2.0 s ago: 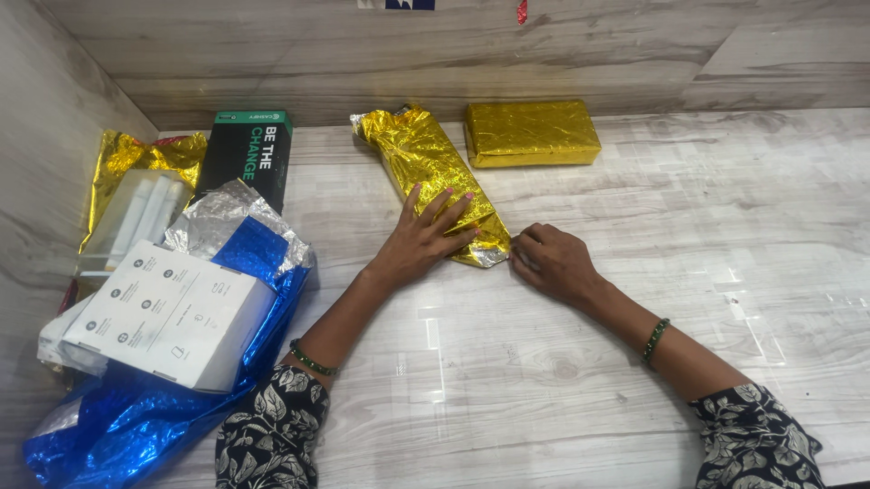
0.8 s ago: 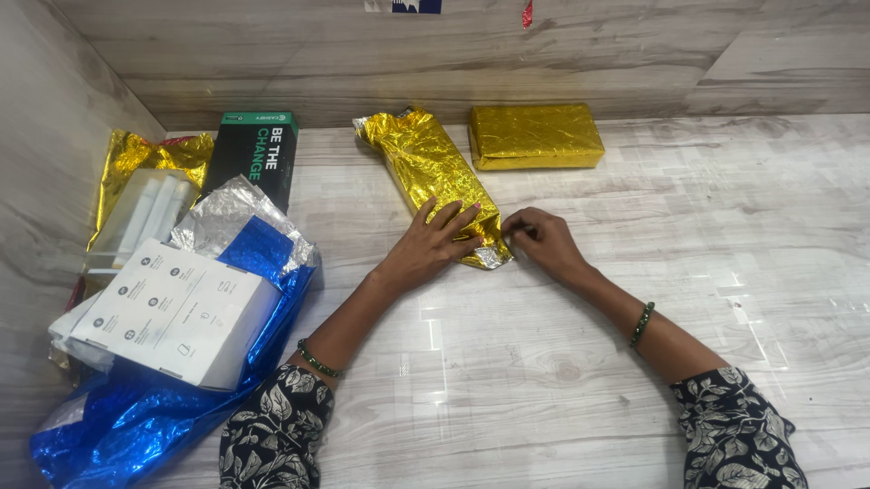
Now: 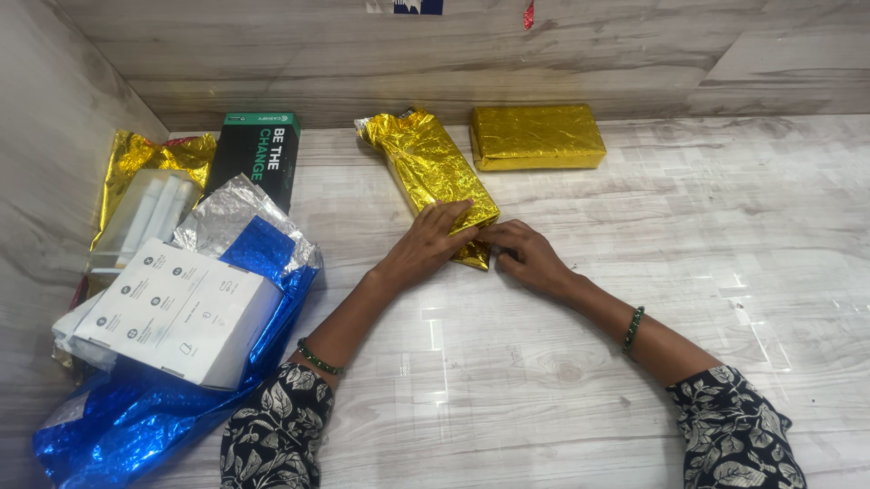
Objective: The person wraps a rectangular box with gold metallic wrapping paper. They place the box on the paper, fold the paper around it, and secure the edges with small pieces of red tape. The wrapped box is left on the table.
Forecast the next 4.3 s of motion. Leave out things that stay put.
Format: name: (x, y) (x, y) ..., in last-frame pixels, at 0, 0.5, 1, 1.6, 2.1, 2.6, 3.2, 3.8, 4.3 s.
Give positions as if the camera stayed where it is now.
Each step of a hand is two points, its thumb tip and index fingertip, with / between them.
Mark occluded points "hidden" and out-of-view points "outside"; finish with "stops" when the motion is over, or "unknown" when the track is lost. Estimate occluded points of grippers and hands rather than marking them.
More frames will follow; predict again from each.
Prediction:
box partly wrapped in gold foil paper: (435, 182) (433, 179) (432, 179) (427, 173) (424, 167) (421, 168) (427, 166) stops
left hand: (453, 243)/(473, 227) (459, 246)/(472, 230) (456, 247)/(470, 234) (464, 249)/(459, 211) (465, 229)/(461, 203) (459, 226)/(447, 199) (457, 238)/(451, 223) (455, 234)/(450, 212) (451, 238)/(451, 215)
right hand: (503, 259)/(476, 235) (487, 271)/(460, 256) (493, 270)/(479, 253) (479, 236)/(467, 224) (472, 207)/(465, 186) (466, 218)/(467, 210) (466, 201)/(461, 194) (480, 226)/(454, 212) (486, 221)/(459, 205)

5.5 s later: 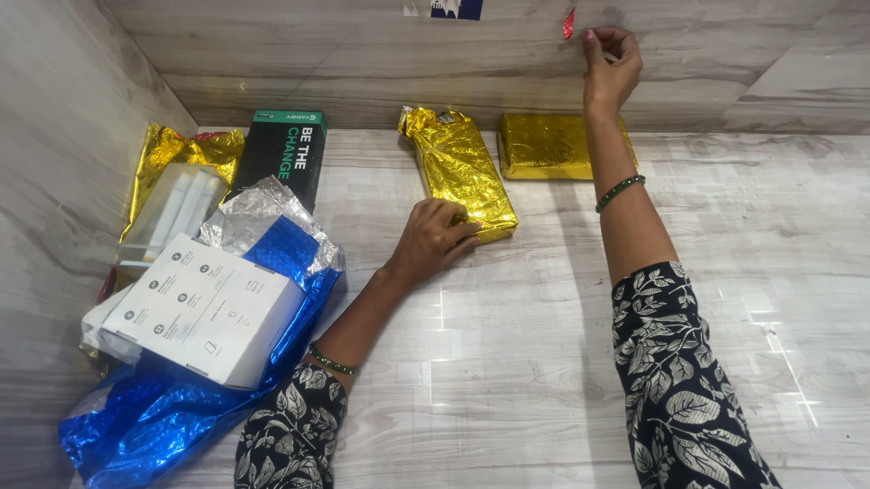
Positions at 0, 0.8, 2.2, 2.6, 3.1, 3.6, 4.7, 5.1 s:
small piece of clear tape: (593, 34) (585, 48) (475, 200) (473, 174) (475, 184) (477, 215) hidden hidden
left hand: (478, 245)/(476, 228) (477, 245)/(477, 229) (472, 238)/(480, 225) (471, 239)/(479, 229) (470, 238)/(474, 225) (471, 237)/(470, 226) (475, 242)/(469, 206) (474, 241)/(469, 222)
right hand: (589, 34)/(597, 36) (575, 53)/(590, 35) (480, 219)/(463, 185) (472, 180)/(473, 166) (475, 197)/(478, 174) (482, 233)/(475, 194) (491, 236)/(483, 215) (492, 240)/(493, 229)

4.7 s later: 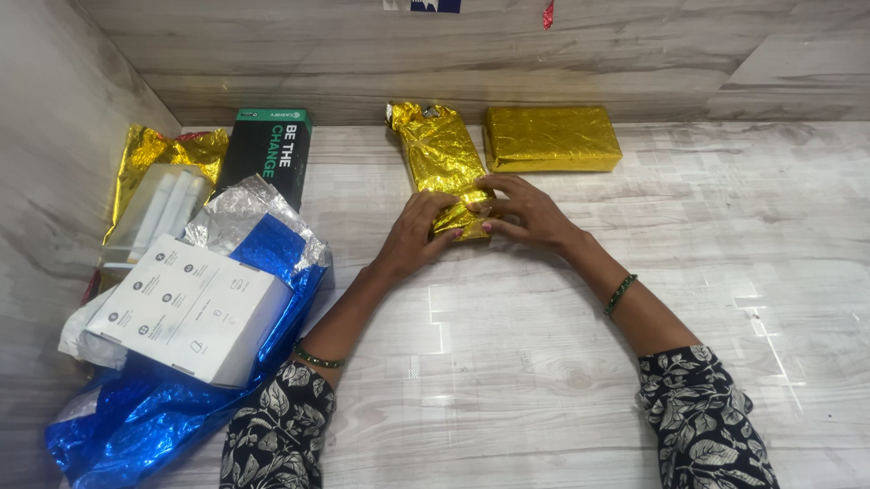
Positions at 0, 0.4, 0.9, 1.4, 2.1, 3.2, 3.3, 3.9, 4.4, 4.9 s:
left hand: (463, 235)/(456, 200) (463, 235)/(457, 216) (459, 236)/(464, 219) (460, 233)/(459, 222) (458, 233)/(455, 223) (460, 233)/(461, 222) stops
right hand: (479, 229)/(471, 209) (481, 233)/(481, 222) (469, 214)/(469, 208) (471, 215)/(471, 210) (487, 183)/(477, 175) (492, 235)/(478, 198) (491, 236)/(478, 199) (487, 230)/(481, 202) (482, 218)/(477, 211) (485, 227)/(477, 217)

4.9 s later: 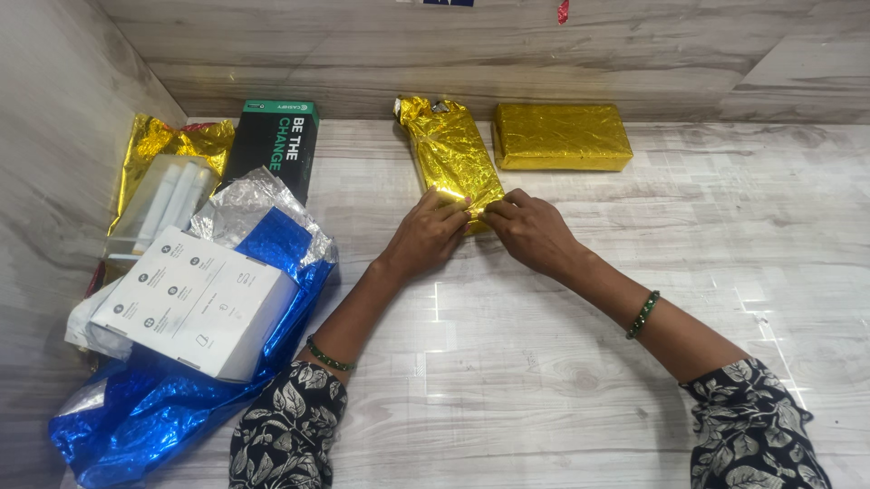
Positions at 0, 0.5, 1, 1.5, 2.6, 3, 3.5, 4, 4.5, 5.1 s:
box partly wrapped in gold foil paper: (450, 162) (450, 162) (451, 162) (447, 162) (449, 160) (449, 162) (441, 173) (427, 170) stops
left hand: (468, 229)/(469, 216) (469, 226)/(472, 209) (468, 226)/(471, 210) (467, 229)/(469, 211) (469, 229)/(448, 170) (469, 228)/(457, 185) (454, 202)/(411, 164) (380, 193)/(392, 151) (396, 188)/(386, 153) (419, 194)/(368, 143)
right hand: (493, 223)/(485, 214) (510, 234)/(482, 211) (494, 238)/(483, 217) (488, 225)/(483, 215) (463, 237)/(463, 198) (475, 230)/(472, 204) (497, 213)/(475, 210) (527, 191)/(504, 196) (475, 241)/(476, 194) (463, 255)/(453, 201)

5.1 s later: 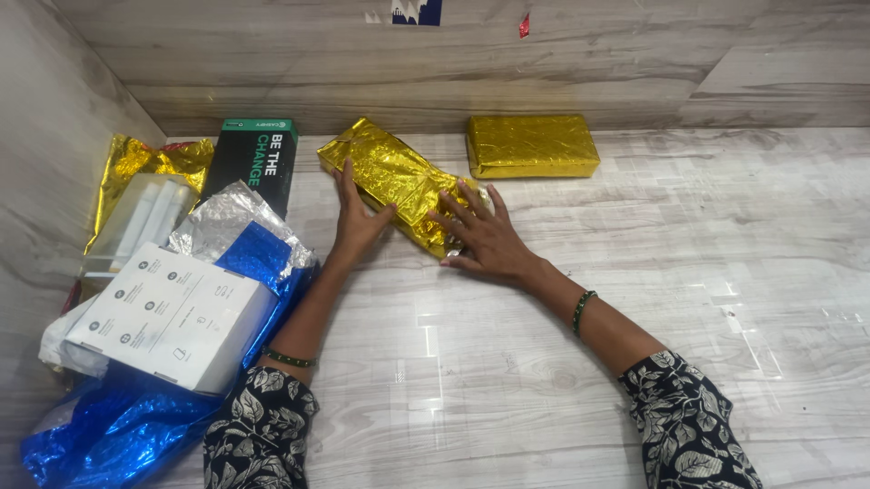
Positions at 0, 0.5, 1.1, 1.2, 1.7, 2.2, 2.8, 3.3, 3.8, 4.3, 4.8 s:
box partly wrapped in gold foil paper: (404, 186) (416, 201) (418, 201) (420, 201) (421, 200) stops
left hand: (396, 206)/(344, 158) (399, 205)/(391, 173) (406, 199)/(406, 181) (413, 203)/(416, 189) (418, 211)/(422, 200) (409, 205)/(422, 198) (412, 208)/(423, 197) (413, 209)/(424, 198) (416, 207)/(424, 198) (411, 197)/(425, 186) (394, 242)/(382, 192)
right hand: (439, 263)/(428, 211) (470, 242)/(462, 194) (476, 281)/(466, 256) (468, 286)/(462, 255) (486, 283)/(509, 275) (429, 299)/(432, 259) (435, 292)/(441, 265) (428, 304)/(426, 271) (434, 313)/(427, 282) (430, 282)/(422, 246) (427, 276)/(418, 243)

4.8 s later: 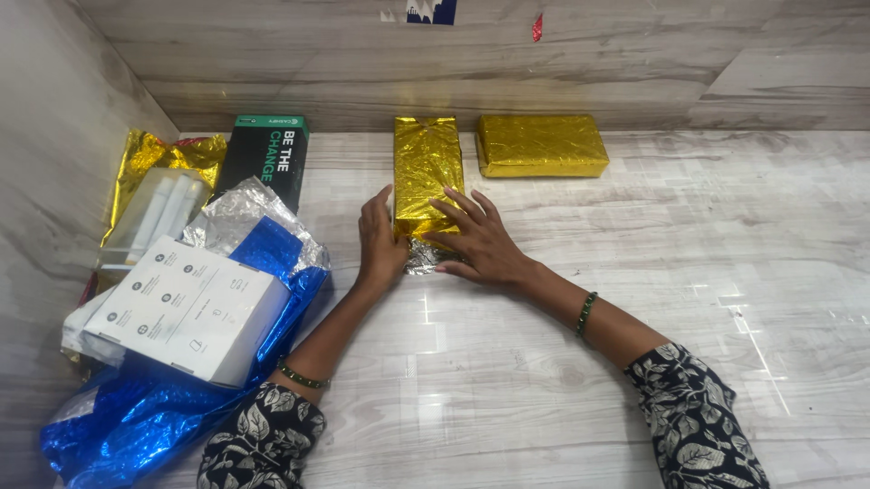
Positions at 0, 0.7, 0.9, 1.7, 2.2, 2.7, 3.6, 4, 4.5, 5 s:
left hand: (400, 236)/(389, 186) (397, 234)/(380, 196) (400, 238)/(385, 195) (418, 248)/(402, 208) (400, 231)/(394, 198) (416, 228)/(412, 207) (424, 230)/(417, 199) (431, 229)/(433, 205) (439, 237)/(467, 221) (434, 222)/(437, 217)
right hand: (434, 271)/(424, 237) (420, 262)/(415, 230) (424, 258)/(417, 231) (419, 264)/(411, 235) (422, 264)/(420, 244) (427, 262)/(432, 236) (435, 242)/(446, 218) (478, 206)/(489, 196) (484, 218)/(487, 219) (485, 229)/(476, 215)

